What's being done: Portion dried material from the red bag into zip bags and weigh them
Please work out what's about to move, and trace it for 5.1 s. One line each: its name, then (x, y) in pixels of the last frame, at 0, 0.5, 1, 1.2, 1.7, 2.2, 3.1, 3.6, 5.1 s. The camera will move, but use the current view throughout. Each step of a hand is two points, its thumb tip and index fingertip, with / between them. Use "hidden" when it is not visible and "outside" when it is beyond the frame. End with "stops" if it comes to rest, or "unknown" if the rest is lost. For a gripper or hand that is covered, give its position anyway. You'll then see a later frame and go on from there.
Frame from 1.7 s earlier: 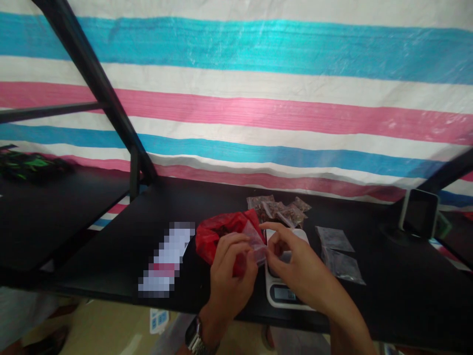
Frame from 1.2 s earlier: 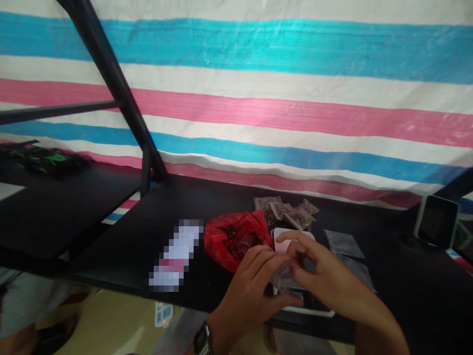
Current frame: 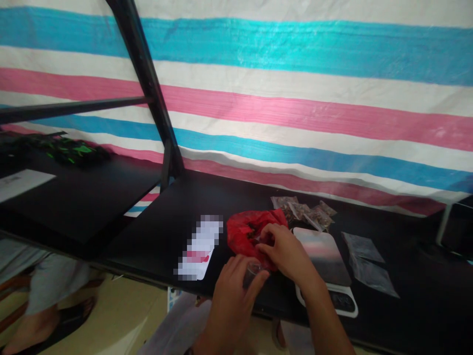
small clear zip bag: (252, 272) (249, 269) (238, 263) (239, 262) (242, 259) (256, 268) (283, 305) (277, 283) (250, 265)
small clear plastic cup: (264, 240) (266, 244) (263, 242) (262, 241) (266, 240) (278, 235) (275, 242) (276, 247) (263, 243)
left hand: (263, 267)/(262, 268) (254, 252)/(255, 261) (242, 245)/(241, 251) (241, 242)/(242, 249) (246, 237)/(244, 246) (259, 248)/(256, 261) (283, 281)/(281, 293) (274, 261)/(277, 275) (258, 242)/(250, 254)
right hand: (262, 245)/(263, 242) (264, 249)/(259, 247) (262, 248)/(260, 244) (262, 250)/(259, 244) (265, 244)/(262, 239) (278, 239)/(273, 236) (276, 247)/(272, 242) (277, 252)/(272, 247) (259, 248)/(257, 243)

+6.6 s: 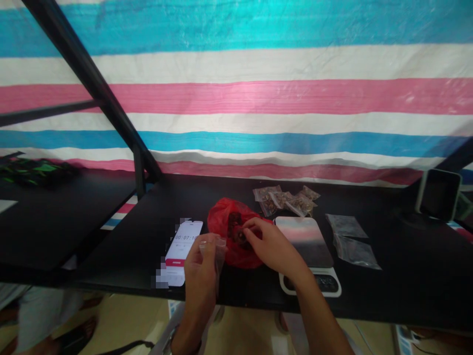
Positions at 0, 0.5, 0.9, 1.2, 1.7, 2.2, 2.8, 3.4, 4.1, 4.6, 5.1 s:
small clear zip bag: (216, 254) (231, 252) (232, 249) (235, 247) (230, 250) (211, 248) (218, 244) (220, 237) (214, 244) (211, 247) (209, 247)
red plastic bag of dried material: (236, 232) (236, 232) (236, 232) (236, 232) (236, 232) (236, 232) (236, 232) (237, 237) (237, 242) (236, 243) (238, 247)
small clear plastic cup: (242, 236) (242, 236) (243, 232) (242, 235) (241, 227) (237, 228) (252, 221) (247, 224) (244, 231) (246, 230) (248, 229)
left hand: (216, 234)/(218, 240) (244, 250)/(233, 237) (244, 249)/(236, 230) (244, 246)/(233, 225) (240, 247)/(230, 228) (222, 240)/(209, 228) (227, 237)/(215, 227) (225, 219)/(221, 217) (214, 227)/(213, 225) (206, 222)/(208, 223) (200, 222)/(205, 224)
right hand: (244, 230)/(240, 231) (246, 232)/(242, 228) (243, 234)/(240, 230) (244, 238)/(242, 234) (243, 233)/(239, 226) (236, 227)/(233, 225) (252, 220)/(251, 218) (245, 222)/(246, 220) (240, 230)/(239, 229) (240, 233)/(238, 231) (239, 238)/(235, 240)

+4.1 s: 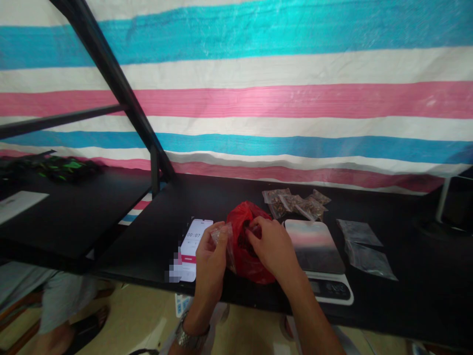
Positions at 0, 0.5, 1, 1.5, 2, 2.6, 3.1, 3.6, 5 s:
small clear zip bag: (225, 243) (222, 245) (221, 245) (234, 252) (245, 253) (242, 286) (263, 288) (225, 268) (268, 331)
red plastic bag of dried material: (251, 242) (249, 243) (252, 246) (253, 250) (253, 250) (253, 250) (252, 238) (256, 251) (256, 251)
small clear plastic cup: (253, 232) (256, 231) (259, 230) (262, 229) (252, 233) (260, 249) (269, 244) (259, 245) (282, 281)
left hand: (227, 226)/(224, 224) (219, 221)/(220, 222) (213, 220)/(217, 223) (247, 249)/(230, 233) (257, 247)/(243, 227) (254, 282)/(232, 256) (273, 287)/(259, 263) (221, 250)/(211, 246) (280, 324)/(264, 309)
right hand: (250, 231)/(249, 229) (250, 234)/(248, 232) (249, 239)/(245, 240) (265, 224)/(262, 225) (259, 242)/(249, 231) (258, 254)/(255, 247) (266, 246)/(263, 240) (256, 251)/(254, 241) (279, 287)/(273, 279)

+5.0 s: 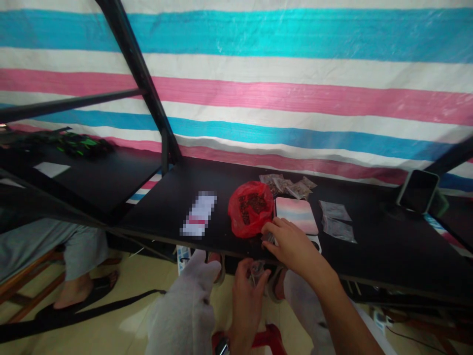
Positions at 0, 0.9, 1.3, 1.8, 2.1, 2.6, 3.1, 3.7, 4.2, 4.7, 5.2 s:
small clear zip bag: (256, 272) (254, 273) (238, 239) (235, 231) (230, 231) (231, 240) (230, 238) (228, 238) (229, 238) (227, 249) (229, 245)
red plastic bag of dried material: (251, 209) (251, 209) (251, 209) (251, 209) (251, 209) (251, 209) (251, 217) (250, 218) (249, 219) stops
small clear plastic cup: (268, 238) (262, 235) (249, 205) (251, 216) (253, 219) hidden hidden hidden hidden hidden hidden
left hand: (264, 267)/(253, 260) (261, 267)/(251, 259) (245, 232)/(233, 226) (236, 214)/(229, 216) (227, 214)/(223, 215) (226, 224)/(222, 225) (227, 223)/(222, 223) (226, 223)/(221, 223) (224, 223)/(222, 223) (230, 238)/(220, 236) (228, 232)/(224, 232)
right hand: (266, 241)/(262, 236) (262, 239)/(258, 235) (248, 208)/(244, 204) (249, 216)/(246, 213) (250, 218)/(248, 216) (248, 223)/(247, 221) (244, 224)/(244, 223) (246, 219)/(244, 221) (245, 220)/(244, 223) stops

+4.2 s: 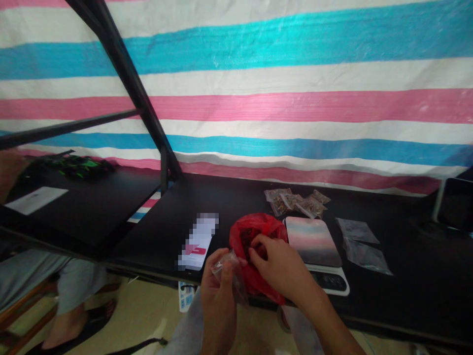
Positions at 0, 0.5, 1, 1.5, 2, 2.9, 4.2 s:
small clear zip bag: (233, 275) (231, 294) (234, 288) (239, 279) (242, 262) (256, 239) (257, 243)
red plastic bag of dried material: (257, 253) (256, 253) (253, 251) (255, 250) (256, 242) stops
small clear plastic cup: hidden hidden hidden hidden (259, 239) (271, 218) (262, 223)
left hand: (227, 258)/(225, 252) (234, 282)/(222, 272) (231, 272)/(228, 266) (235, 260)/(231, 256) (250, 253)/(238, 244) (265, 237)/(255, 221) (266, 240)/(255, 220)
right hand: (252, 249)/(250, 252) (257, 251)/(254, 254) (254, 252)/(251, 255) (259, 250)/(255, 253) (263, 235)/(259, 238) (277, 213)/(274, 212) (267, 232)/(258, 224)

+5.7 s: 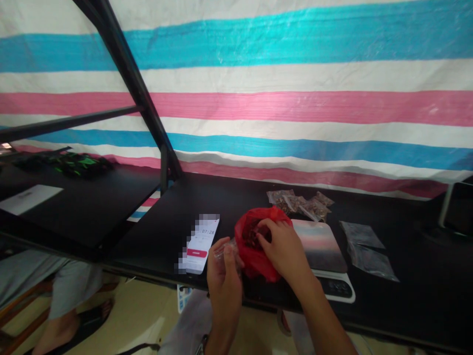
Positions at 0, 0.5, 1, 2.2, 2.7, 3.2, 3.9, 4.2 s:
small clear zip bag: (229, 256) (235, 248) (241, 230) (240, 252) (243, 259) (238, 255) (234, 254) (232, 255)
red plastic bag of dried material: (259, 242) (258, 242) (267, 236) (266, 243) (267, 249) (261, 238) (262, 239) (264, 241)
small clear plastic cup: (261, 233) (263, 231) (264, 229) (271, 229) (273, 234) (258, 219) (253, 221) (258, 227)
left hand: (231, 242)/(228, 240) (233, 233)/(235, 230) (240, 214)/(241, 215) (237, 236)/(241, 235) (245, 239)/(248, 241) (238, 233)/(242, 234) (231, 230)/(235, 232) (231, 230)/(234, 233)
right hand: (260, 234)/(257, 230) (255, 237)/(249, 231) (262, 228)/(260, 224) (270, 230)/(267, 228) (269, 236)/(267, 236) (258, 223)/(253, 219) (252, 223)/(248, 220) (258, 231)/(251, 229)

